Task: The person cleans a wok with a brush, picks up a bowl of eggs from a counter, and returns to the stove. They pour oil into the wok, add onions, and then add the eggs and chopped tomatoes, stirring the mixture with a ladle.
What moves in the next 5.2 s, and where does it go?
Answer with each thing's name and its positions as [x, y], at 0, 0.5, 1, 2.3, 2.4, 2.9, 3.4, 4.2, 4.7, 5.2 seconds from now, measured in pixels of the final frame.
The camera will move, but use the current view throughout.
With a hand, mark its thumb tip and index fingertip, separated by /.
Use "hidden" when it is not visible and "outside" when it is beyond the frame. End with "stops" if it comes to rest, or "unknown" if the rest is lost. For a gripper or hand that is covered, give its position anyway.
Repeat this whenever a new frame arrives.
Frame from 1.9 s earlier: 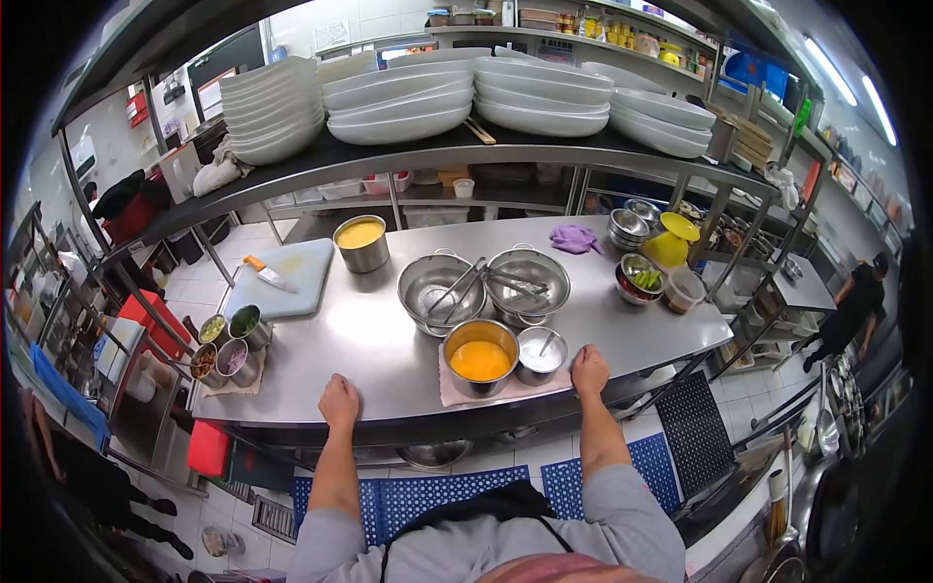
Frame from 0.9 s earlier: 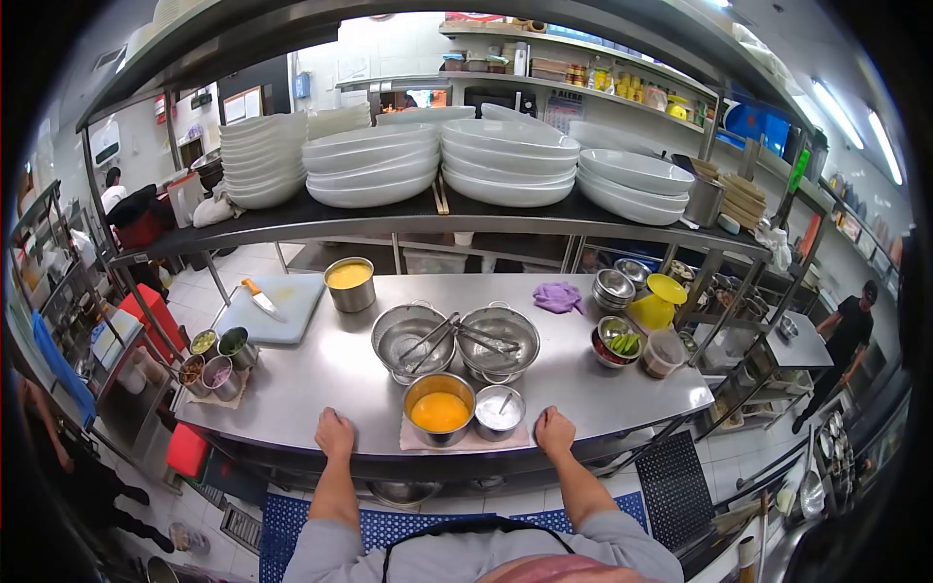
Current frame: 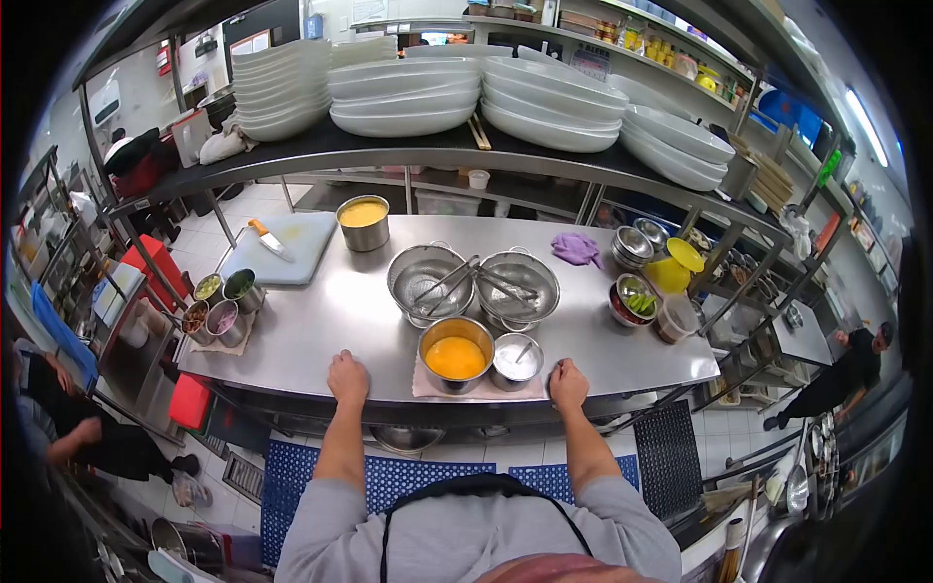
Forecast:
right hand: [559, 365]/[562, 366] [558, 366]/[561, 366] [558, 365]/[561, 366] [560, 366]/[563, 367] [561, 366]/[564, 367] [562, 366]/[565, 368] [563, 365]/[566, 367] [561, 366]/[563, 367] [653, 327]/[653, 331] [648, 317]/[648, 316]

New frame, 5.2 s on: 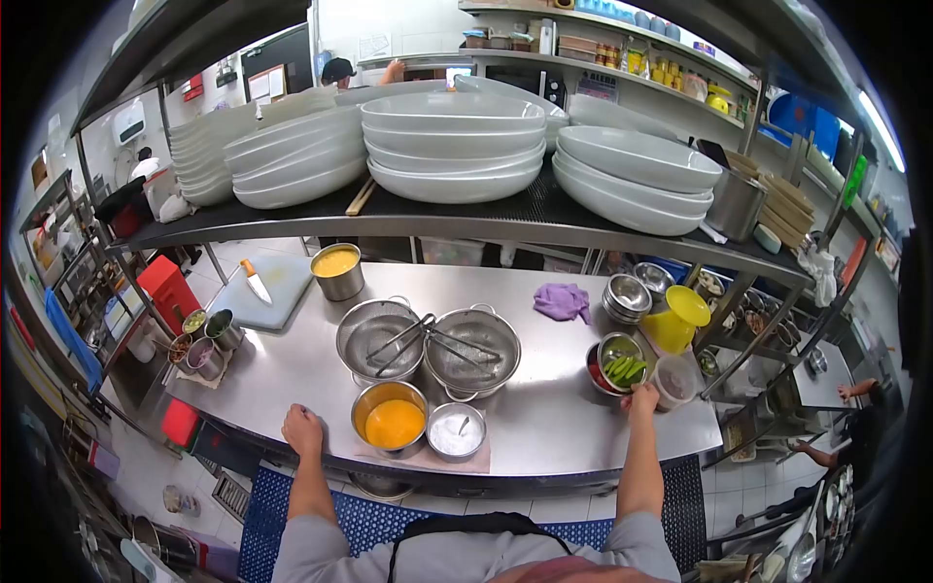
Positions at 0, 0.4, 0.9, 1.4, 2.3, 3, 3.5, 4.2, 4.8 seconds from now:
stacked steel bowls of green and red vegetables: [618, 366] [598, 373] [552, 391] [552, 391] [552, 391] [552, 391] [552, 391] hidden hidden
left hand: [305, 414]/[303, 411] [305, 415]/[303, 412] [305, 413]/[302, 411] [309, 412]/[304, 409] [306, 411]/[303, 409] [289, 386]/[288, 381] [598, 376]/[598, 384] [780, 465]/[787, 467] [818, 476]/[820, 479]
right hand: [634, 384]/[635, 382] [614, 395]/[615, 393] [602, 413]/[600, 417] [599, 421]/[599, 424] [597, 419]/[599, 424] [587, 441]/[589, 442] [652, 512]/[649, 512] [743, 566]/[736, 569] [783, 576]/[779, 574]

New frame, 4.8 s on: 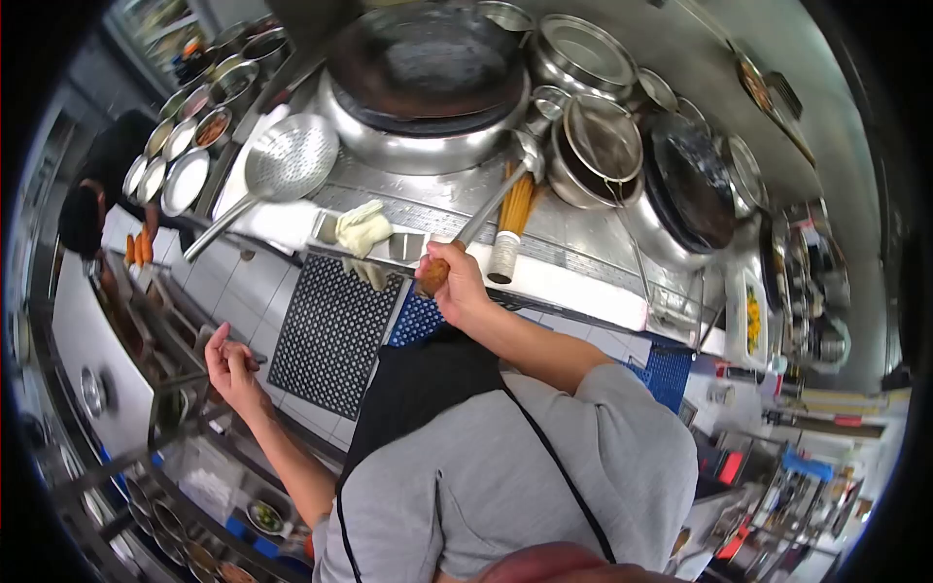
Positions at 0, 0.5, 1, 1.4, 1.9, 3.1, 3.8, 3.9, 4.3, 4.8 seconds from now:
long steel ladle with wooden handle: [484, 213] [544, 131] outside outside outside [492, 96] [482, 115] [483, 119] [510, 144] [532, 218]
left hand: [233, 341]/[226, 324] [374, 224]/[378, 212] [300, 180]/[299, 172] [218, 195]/[216, 187] [239, 186]/[237, 171] [403, 112]/[394, 112] [403, 118]/[392, 123] stops
right hand: [435, 243]/[432, 253] [516, 208]/[524, 203] outside outside outside [471, 123]/[471, 123] [461, 156]/[474, 133] [462, 165]/[476, 141] [486, 207]/[506, 180] [511, 288]/[532, 267]

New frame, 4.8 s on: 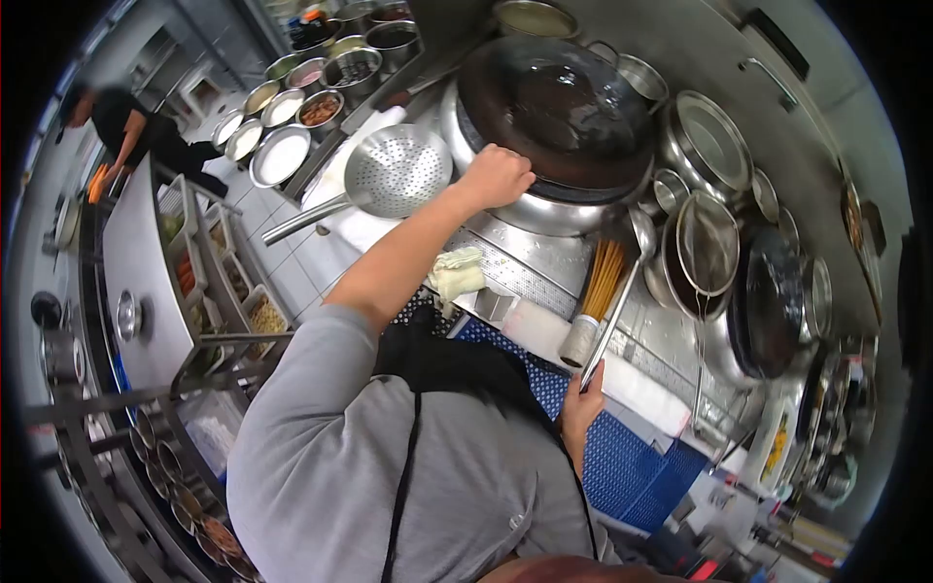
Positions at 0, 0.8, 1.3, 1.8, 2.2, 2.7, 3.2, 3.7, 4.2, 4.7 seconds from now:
long steel ladle with wooden handle: [618, 309] [612, 309] [604, 326] stops
handful of sliced red onion: hidden hidden [314, 78] [314, 81] [317, 78] [303, 46] [521, 49] [555, 122] stops
left hand: [531, 177]/[517, 176] [336, 85]/[339, 79] [308, 76]/[321, 70] [310, 72]/[317, 66] [313, 67]/[317, 64] [295, 41]/[300, 36] [498, 56]/[508, 36] [522, 77]/[559, 55] [290, 36]/[291, 30] [339, 72]/[343, 72]
right hand: [578, 375]/[603, 360] [563, 369]/[595, 366] [450, 392]/[463, 397] [437, 392]/[449, 396] [436, 374]/[452, 374] [438, 379]/[450, 382] [470, 401]/[480, 403] [457, 422]/[456, 425] [471, 394]/[474, 391] [433, 380]/[440, 384]

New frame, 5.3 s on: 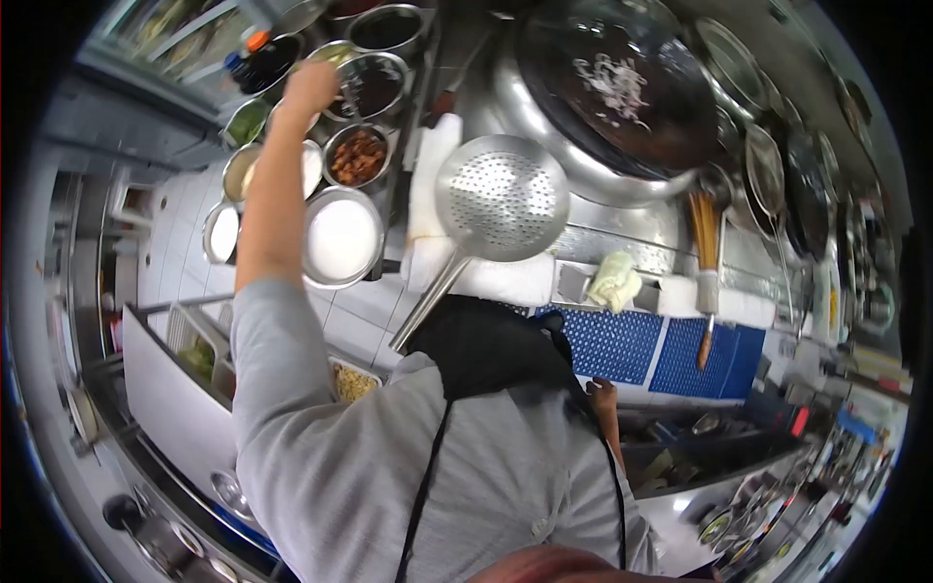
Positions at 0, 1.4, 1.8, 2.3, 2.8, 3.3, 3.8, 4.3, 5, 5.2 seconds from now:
long steel ladle with wooden handle: [716, 270] [716, 270] [716, 270] [716, 270] [713, 262] [731, 264] [707, 219] [673, 124] [667, 150] [712, 187]
left hand: [328, 85]/[323, 81] [642, 329]/[655, 308] [639, 314]/[644, 295] [615, 307]/[627, 281] [574, 320]/[572, 314] [547, 304]/[547, 311] [671, 206]/[666, 174] [673, 187]/[662, 179] stops
right hand: [586, 383]/[591, 376] [646, 394]/[643, 394] [621, 433]/[618, 436] [663, 394]/[661, 397] [708, 334]/[711, 323] [712, 342]/[718, 334] [747, 307]/[752, 282] [688, 176]/[688, 174] [716, 230]/[714, 193] [755, 286]/[757, 248]

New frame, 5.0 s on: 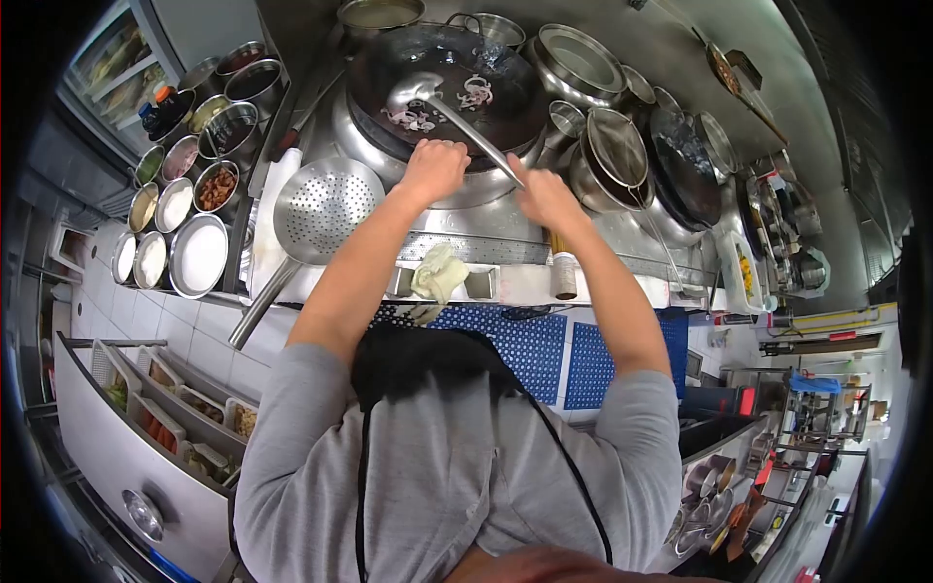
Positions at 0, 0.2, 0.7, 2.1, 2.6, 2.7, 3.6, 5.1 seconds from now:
long steel ladle with wooden handle: [478, 140] [528, 160] [515, 135] [494, 180] [461, 187] [460, 192] [490, 205] [517, 199]
left hand: [466, 160]/[455, 160] [467, 160]/[456, 161] [473, 162]/[457, 158] [432, 153]/[440, 147] [439, 156]/[445, 149] [436, 158]/[443, 151] [420, 181]/[438, 150] [201, 159]/[203, 155]
right hand: [526, 194]/[517, 159] [585, 237]/[577, 198] [526, 173]/[530, 160] [467, 227]/[484, 195] [425, 258]/[445, 234] [419, 265]/[438, 247] [461, 288]/[488, 246] [467, 257]/[494, 232]

